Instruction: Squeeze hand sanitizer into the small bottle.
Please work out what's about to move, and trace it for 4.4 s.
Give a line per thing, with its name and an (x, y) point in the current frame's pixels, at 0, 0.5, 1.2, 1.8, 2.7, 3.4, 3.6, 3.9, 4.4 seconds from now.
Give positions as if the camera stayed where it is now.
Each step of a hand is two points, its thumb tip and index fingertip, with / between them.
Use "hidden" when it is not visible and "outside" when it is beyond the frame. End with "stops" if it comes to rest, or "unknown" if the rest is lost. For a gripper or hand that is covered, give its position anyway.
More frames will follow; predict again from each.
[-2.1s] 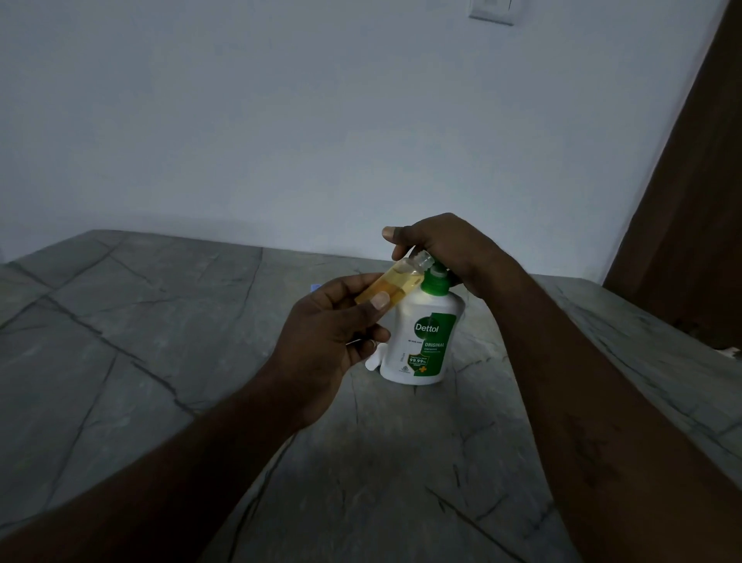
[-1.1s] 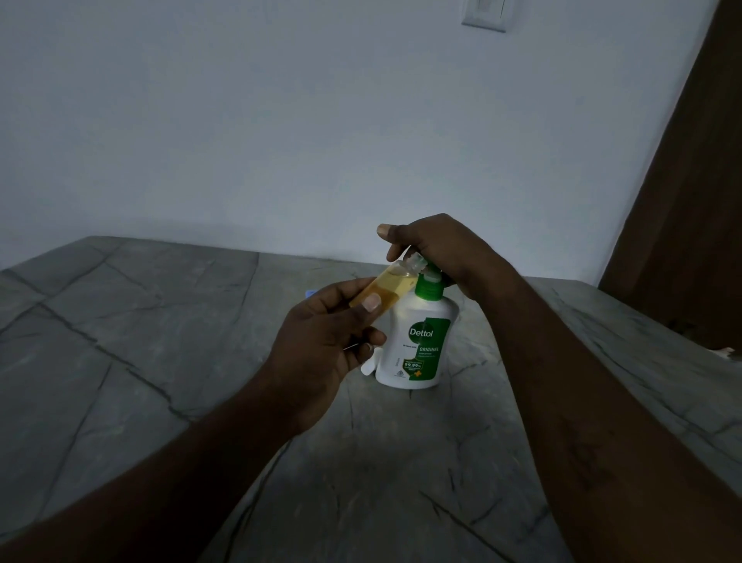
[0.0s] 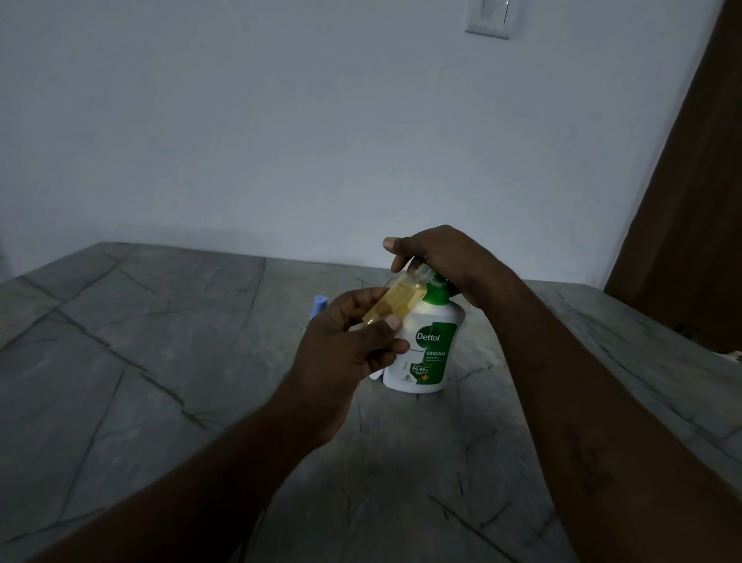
left hand: (392, 319)/(392, 298) (390, 313)/(383, 293) (380, 309)/(382, 294) (386, 307)/(384, 291) (387, 304)/(386, 284) (387, 307)/(384, 292) stops
right hand: (384, 239)/(394, 270) (384, 240)/(393, 270) (385, 247)/(392, 273) (389, 227)/(397, 258) (396, 210)/(404, 247) (390, 235)/(399, 258) (395, 219)/(404, 247) (390, 231)/(400, 253) (387, 241)/(397, 264)

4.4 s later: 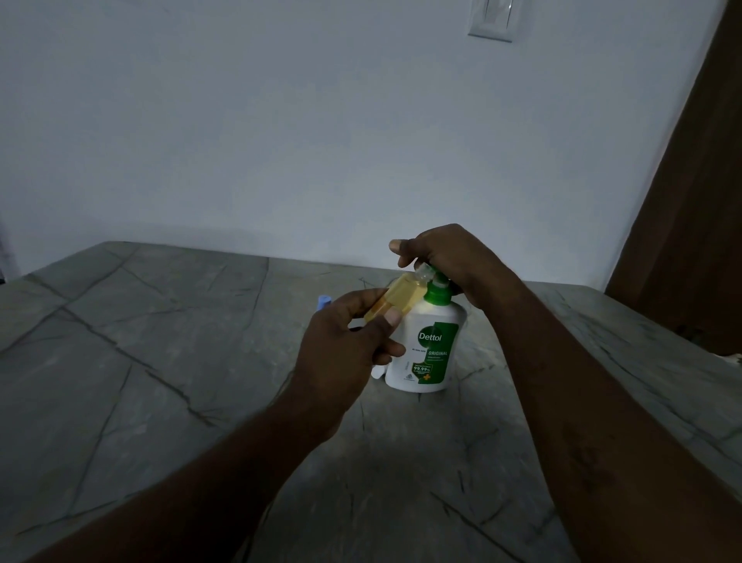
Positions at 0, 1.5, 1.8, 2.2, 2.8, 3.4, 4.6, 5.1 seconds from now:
left hand: (392, 310)/(388, 294) (395, 312)/(392, 295) (395, 313)/(392, 297) (397, 314)/(393, 298) (400, 322)/(395, 305) (400, 321)/(397, 306) (401, 324)/(400, 311) (399, 319)/(396, 305)
right hand: (390, 242)/(400, 265) (391, 237)/(399, 261) (392, 253)/(398, 269) (390, 232)/(400, 261) (388, 236)/(399, 263) (388, 243)/(397, 265) (387, 251)/(395, 269) (398, 215)/(399, 252)

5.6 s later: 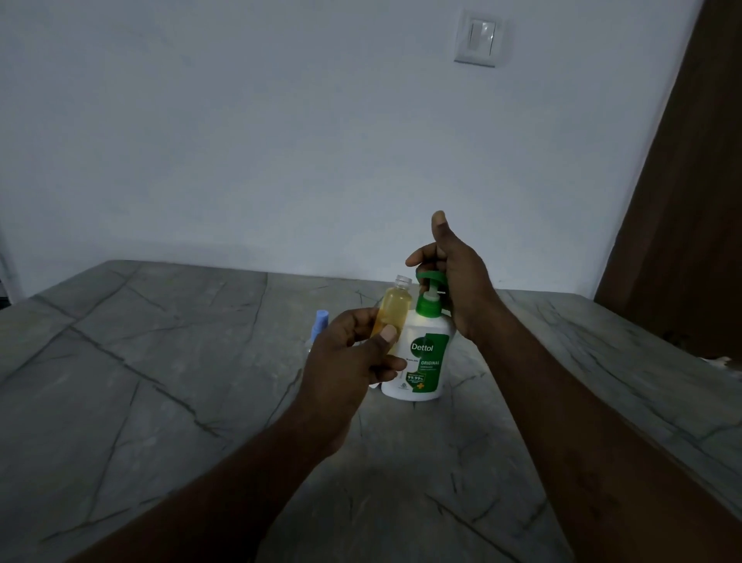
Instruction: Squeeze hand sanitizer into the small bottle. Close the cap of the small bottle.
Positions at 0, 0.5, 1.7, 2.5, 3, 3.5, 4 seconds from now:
small clear bottle of yellow liquid: (391, 316) (391, 316) (376, 368) (372, 371) (371, 370) (373, 372) (378, 373)
white spray cap with tube: hidden hidden hidden hidden (391, 357) (432, 290) (393, 323)
white and green Dettol pump bottle: (419, 352) (421, 355) (434, 362) stops
left hand: (388, 330)/(388, 318) (400, 330)/(384, 318) (394, 380)/(369, 365) (390, 381)/(367, 367) (391, 382)/(368, 364) (394, 385)/(371, 363) (394, 389)/(376, 370)
right hand: (438, 217)/(409, 268) (414, 304)/(425, 301) (410, 339)/(417, 334) (378, 386)/(369, 364) (396, 362)/(387, 343) (437, 291)/(438, 289) (397, 326)/(403, 314)

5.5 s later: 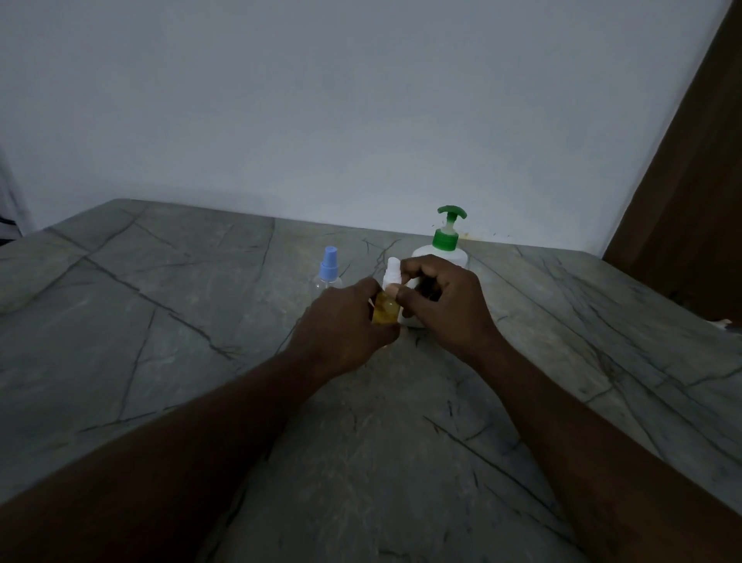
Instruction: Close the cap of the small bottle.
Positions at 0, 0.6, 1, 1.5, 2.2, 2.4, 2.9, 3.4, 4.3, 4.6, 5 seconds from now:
left hand: (399, 321)/(382, 295) (401, 319)/(384, 299) (399, 316)/(383, 300) (399, 319)/(380, 299) (398, 310)/(379, 297) (393, 321)/(386, 300) (395, 314)/(380, 298) (403, 317)/(382, 293) (391, 322)/(388, 306) stops
right hand: (392, 285)/(398, 262) (389, 291)/(399, 276) (388, 293)/(403, 286) (385, 291)/(398, 282) (385, 291)/(398, 284) (385, 289)/(398, 283) (384, 291)/(397, 286) (386, 291)/(399, 286) (386, 291)/(391, 278) (379, 288)/(399, 294) (378, 287)/(399, 294)

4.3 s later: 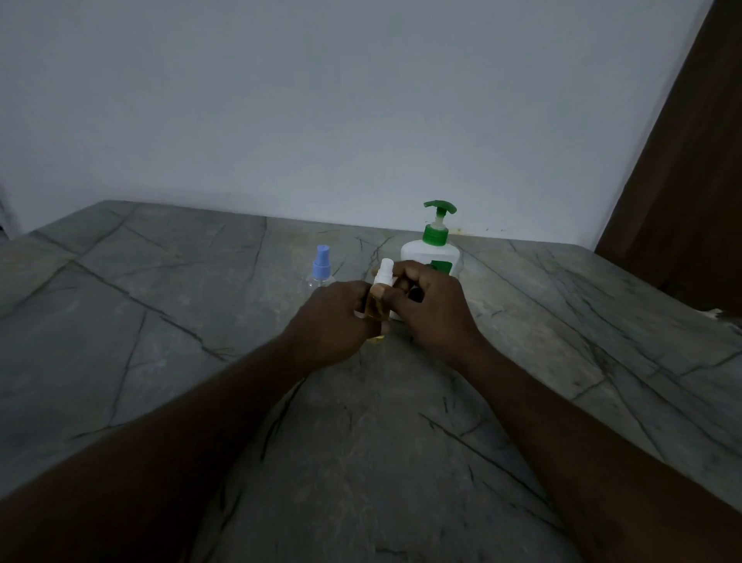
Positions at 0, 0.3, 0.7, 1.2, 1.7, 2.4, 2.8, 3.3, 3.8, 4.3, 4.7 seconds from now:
small clear bottle of yellow liquid: (377, 313) (377, 314) (379, 315) (378, 314) (382, 314) (378, 311) (367, 312) (333, 315) (333, 315) (329, 307) (318, 304)
white spray cap with tube: (384, 274) (385, 274) (385, 275) (386, 277) (393, 276) (382, 271) (370, 273) (337, 275) (337, 274) (334, 274) (312, 268)
small empty clear bottle: (317, 284) (317, 284) (317, 284) (317, 284) (317, 284) (317, 284) (308, 294) (308, 292) (335, 286) (339, 291) (345, 289)
blue spray cap: (321, 262) (321, 262) (321, 262) (321, 262) (321, 262) (321, 262) (318, 259) (331, 253) (354, 259) stops
left hand: (384, 319)/(381, 303) (385, 322)/(380, 306) (385, 322)/(379, 308) (390, 325)/(380, 309) (391, 320)/(358, 307) (326, 336)/(273, 338) (327, 318)/(312, 287) (324, 314)/(324, 282) (305, 330)/(322, 292) (331, 326)/(328, 302) (347, 302)/(322, 298)
right hand: (377, 288)/(382, 275) (371, 285)/(391, 291) (370, 284)/(390, 291) (366, 291)/(386, 285) (367, 292)/(399, 291) (357, 299)/(386, 284) (356, 302)/(368, 278) (335, 307)/(342, 282) (351, 289)/(359, 279) (350, 306)/(343, 285) (349, 307)/(343, 296)

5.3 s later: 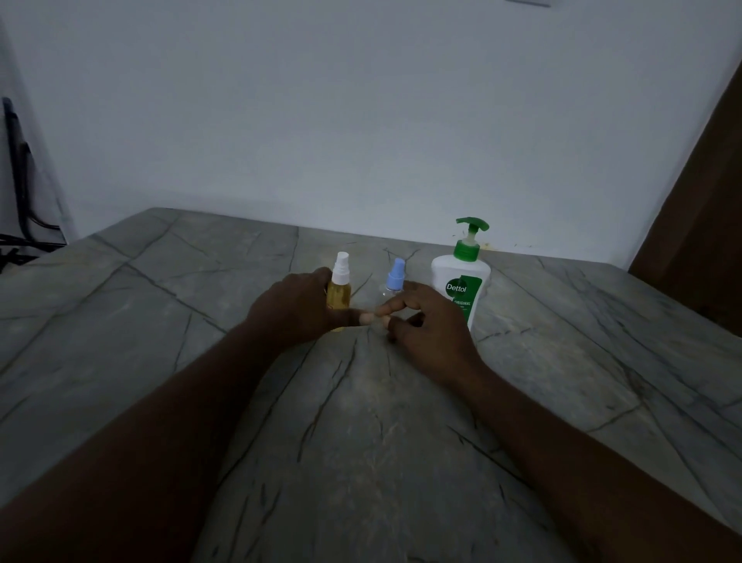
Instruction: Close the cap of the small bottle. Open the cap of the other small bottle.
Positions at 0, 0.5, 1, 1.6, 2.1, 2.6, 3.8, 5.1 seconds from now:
small empty clear bottle: (388, 305) (389, 306) (389, 308) (393, 308) (394, 310) (396, 313) (401, 317) (413, 319)
blue spray cap: (397, 275) (395, 274) (394, 277) (399, 280) (401, 280) (407, 282) (413, 285) (437, 260)
left hand: (371, 317)/(334, 295) (349, 323)/(338, 293) (370, 320)/(339, 277) (407, 301)/(375, 309) (408, 300)/(384, 288) (416, 316)/(392, 299) (418, 324)/(399, 305) (433, 330)/(410, 308)
right hand: (387, 320)/(381, 311) (375, 307)/(407, 271) (379, 310)/(399, 286) (387, 315)/(405, 293) (392, 322)/(409, 295) (400, 288)/(416, 289) (398, 295)/(421, 279) (433, 268)/(428, 264)

